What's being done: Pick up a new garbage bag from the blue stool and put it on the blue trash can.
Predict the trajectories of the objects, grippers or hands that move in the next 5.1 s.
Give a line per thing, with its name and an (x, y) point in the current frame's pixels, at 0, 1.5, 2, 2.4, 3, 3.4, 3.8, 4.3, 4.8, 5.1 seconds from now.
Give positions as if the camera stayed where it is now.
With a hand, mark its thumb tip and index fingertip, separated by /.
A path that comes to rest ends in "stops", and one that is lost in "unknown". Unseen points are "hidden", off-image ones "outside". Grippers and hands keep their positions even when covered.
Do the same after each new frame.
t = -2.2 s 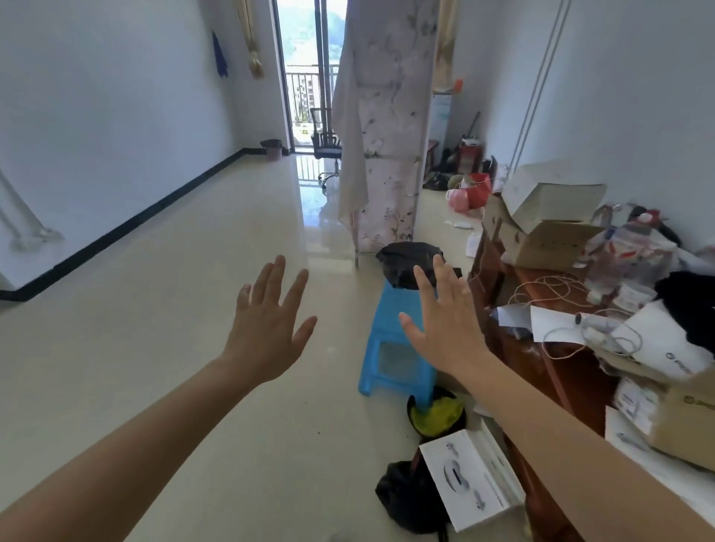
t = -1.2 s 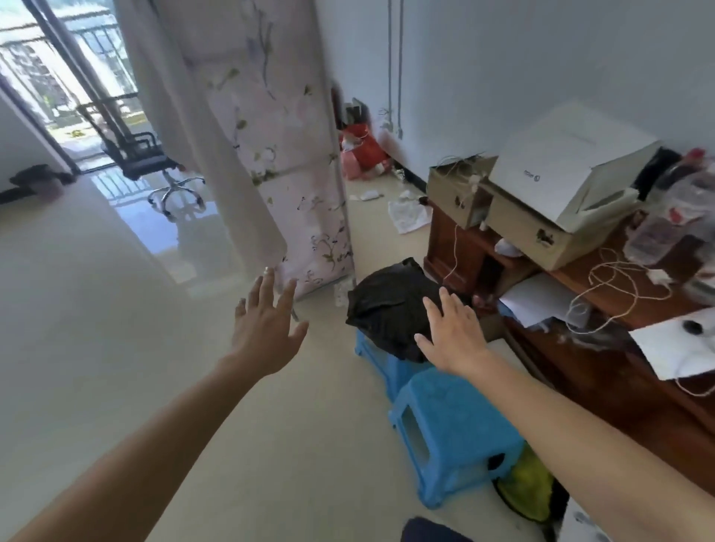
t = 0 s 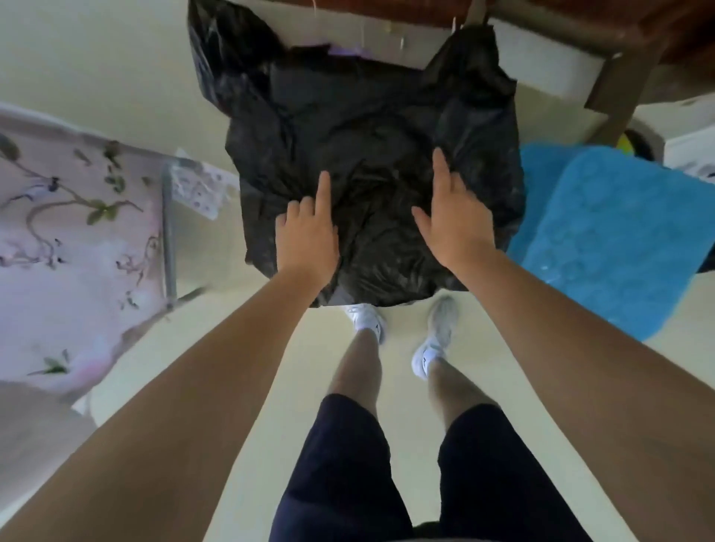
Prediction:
empty black garbage bag: (374, 173) hidden outside outside outside outside outside outside outside outside

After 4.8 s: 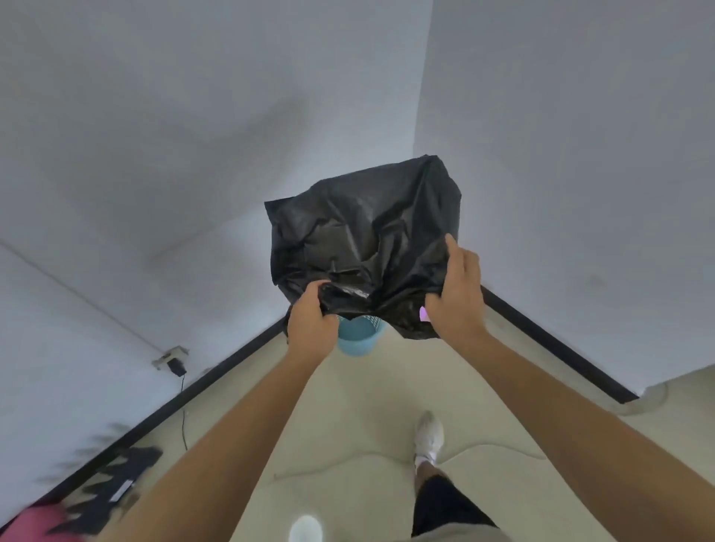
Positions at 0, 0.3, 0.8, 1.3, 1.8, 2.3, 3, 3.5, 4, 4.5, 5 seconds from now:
empty black garbage bag: (366, 244) (369, 248) (377, 270) (364, 286) (363, 318) (355, 327) (350, 319) (357, 309) (357, 308) (361, 300) (367, 299)
left hand: (322, 311)/(331, 285) (322, 282)/(340, 266) (345, 264)/(347, 263) (327, 297)/(341, 287) (328, 317)/(336, 308) (332, 309)/(336, 306) (336, 298)/(333, 300) (328, 286)/(327, 289) (325, 296)/(323, 299) (334, 296)/(326, 296) (353, 296)/(350, 306)
right hand: (434, 292)/(449, 240) (419, 270)/(415, 259) (397, 263)/(403, 248) (371, 283)/(372, 263) (370, 317)/(370, 308) (354, 328)/(352, 327) (370, 286)/(362, 282) (368, 280)/(371, 286) (379, 280)/(381, 287) (375, 282)/(383, 274) (389, 286)/(400, 291)

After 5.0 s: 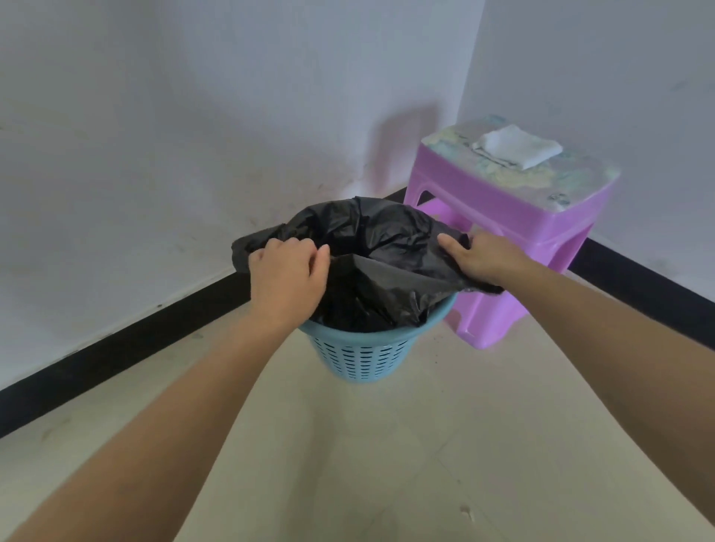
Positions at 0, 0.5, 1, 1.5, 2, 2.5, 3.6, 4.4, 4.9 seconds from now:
empty black garbage bag: (371, 263) (367, 266) (351, 265) (365, 272) (323, 274) (321, 270) (325, 260) (310, 203) (310, 203)
left hand: (327, 245)/(315, 275) (288, 271)/(274, 247) (256, 281)/(262, 289) (299, 262)/(278, 272) (249, 292)/(230, 281) (246, 294)/(225, 278) (267, 287)/(238, 243) outside unknown
right hand: (439, 232)/(465, 256) (421, 234)/(432, 216) (355, 321)/(354, 313) (386, 353)/(393, 355) (431, 238)/(427, 269) (430, 241)/(428, 247) (395, 258)/(397, 234) (350, 2)/outside unknown

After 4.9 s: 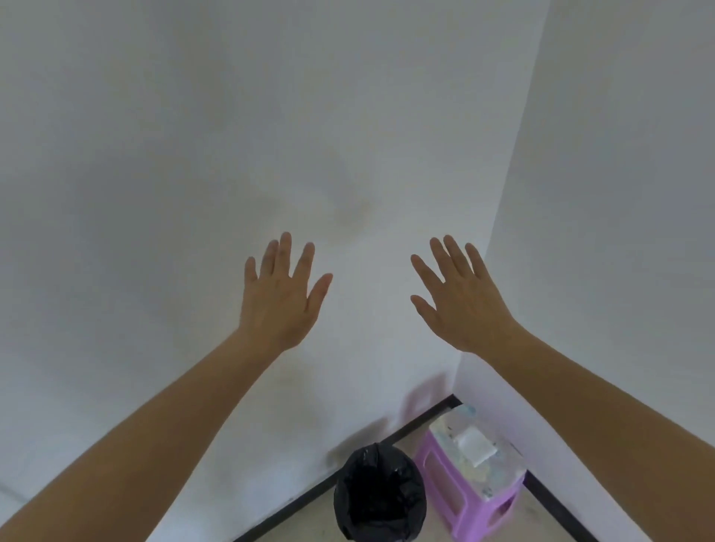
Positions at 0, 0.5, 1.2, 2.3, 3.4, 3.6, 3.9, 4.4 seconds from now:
left hand: (324, 275)/(305, 243) (435, 216)/(410, 174) unknown
right hand: (417, 292)/(420, 251) (577, 303)/(599, 236) unknown

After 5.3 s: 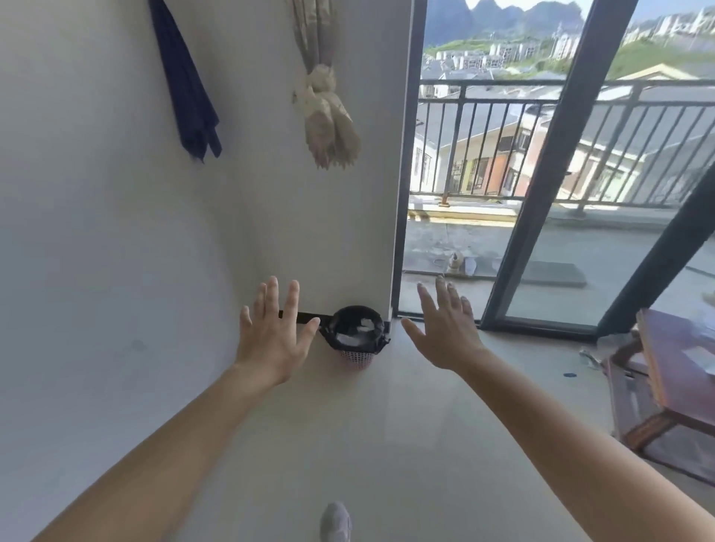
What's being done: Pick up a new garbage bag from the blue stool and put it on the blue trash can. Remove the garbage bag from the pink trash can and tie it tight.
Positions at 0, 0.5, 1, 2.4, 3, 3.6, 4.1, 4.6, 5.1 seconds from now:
black garbage bag with trash: (356, 331) (356, 331) (356, 331) (350, 325) (350, 316) (350, 321) stops
left hand: (314, 316)/(291, 280) (345, 233)/(335, 214) (348, 255)/(337, 247) (347, 304)/(345, 313) (321, 288)/(317, 282) (341, 325)/(340, 311) (333, 297)/(338, 304) (336, 298)/(336, 303) (350, 302)/(347, 301)
right hand: (405, 317)/(423, 282) (396, 244)/(412, 231) (386, 258)/(397, 253) (370, 322)/(371, 319) (372, 276)/(374, 268) (369, 312)/(380, 301) (366, 303)/(376, 298) (372, 283)/(370, 285) (349, 305)/(353, 306)

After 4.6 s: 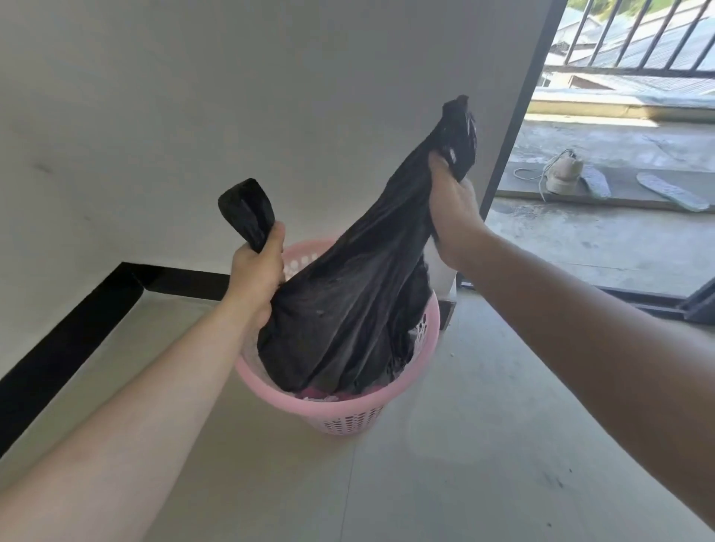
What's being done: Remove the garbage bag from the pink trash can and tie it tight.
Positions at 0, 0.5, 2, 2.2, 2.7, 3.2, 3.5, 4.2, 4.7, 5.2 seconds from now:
black garbage bag with trash: (352, 313) (333, 324) (323, 322) (321, 327) (323, 335) (337, 331) (336, 330) (319, 324) stops
left hand: (280, 221)/(285, 241) (334, 232)/(320, 226) (298, 239)/(297, 237) (304, 284)/(326, 264) (312, 229)/(314, 262) (329, 240)/(352, 258) (311, 239)/(336, 243) (275, 222)/(275, 235) (297, 282)/(268, 263) (286, 266)/(266, 262)
right hand: (431, 154)/(415, 169) (330, 246)/(349, 251) (343, 220)/(359, 250) (340, 258)/(370, 277) (325, 284)/(345, 301) (379, 177)/(366, 186) (375, 177)/(381, 188) (356, 224)/(365, 228) (355, 269)/(370, 224) (340, 266)/(314, 260)

